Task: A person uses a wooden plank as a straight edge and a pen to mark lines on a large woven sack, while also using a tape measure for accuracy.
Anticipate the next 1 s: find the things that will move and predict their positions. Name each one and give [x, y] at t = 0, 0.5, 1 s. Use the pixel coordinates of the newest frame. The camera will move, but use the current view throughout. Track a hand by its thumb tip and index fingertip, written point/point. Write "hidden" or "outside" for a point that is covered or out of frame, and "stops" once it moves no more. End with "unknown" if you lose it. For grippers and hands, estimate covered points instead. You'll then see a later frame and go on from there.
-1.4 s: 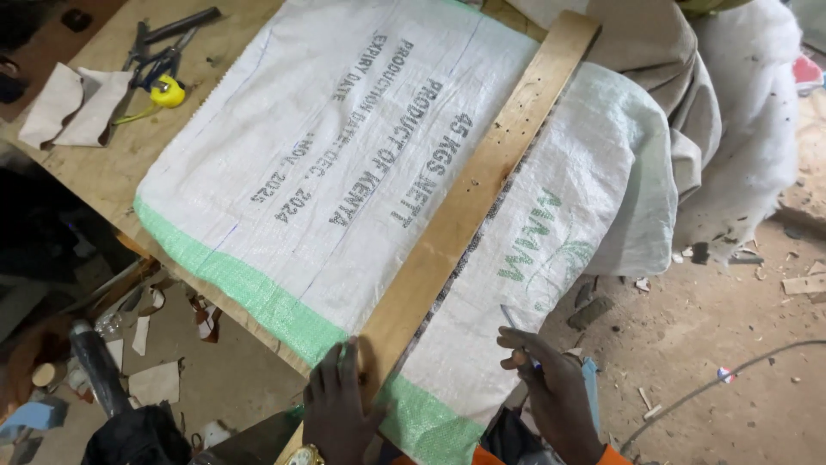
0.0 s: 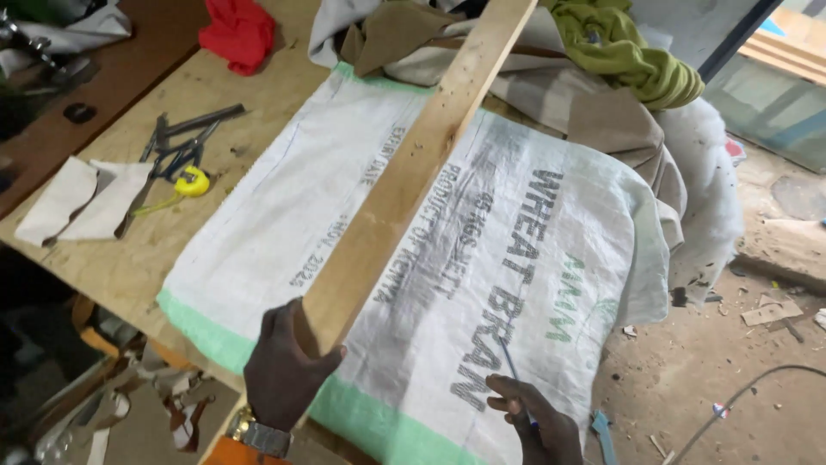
long wooden plank: [416, 174] [440, 221] [444, 246]
blue pen: [515, 377] [395, 313] [401, 354]
left hand: [344, 347]/[296, 297] [351, 365]/[327, 307] [212, 280]/[166, 261]
right hand: [511, 393]/[492, 377] [367, 300]/[380, 295] [374, 339]/[381, 333]

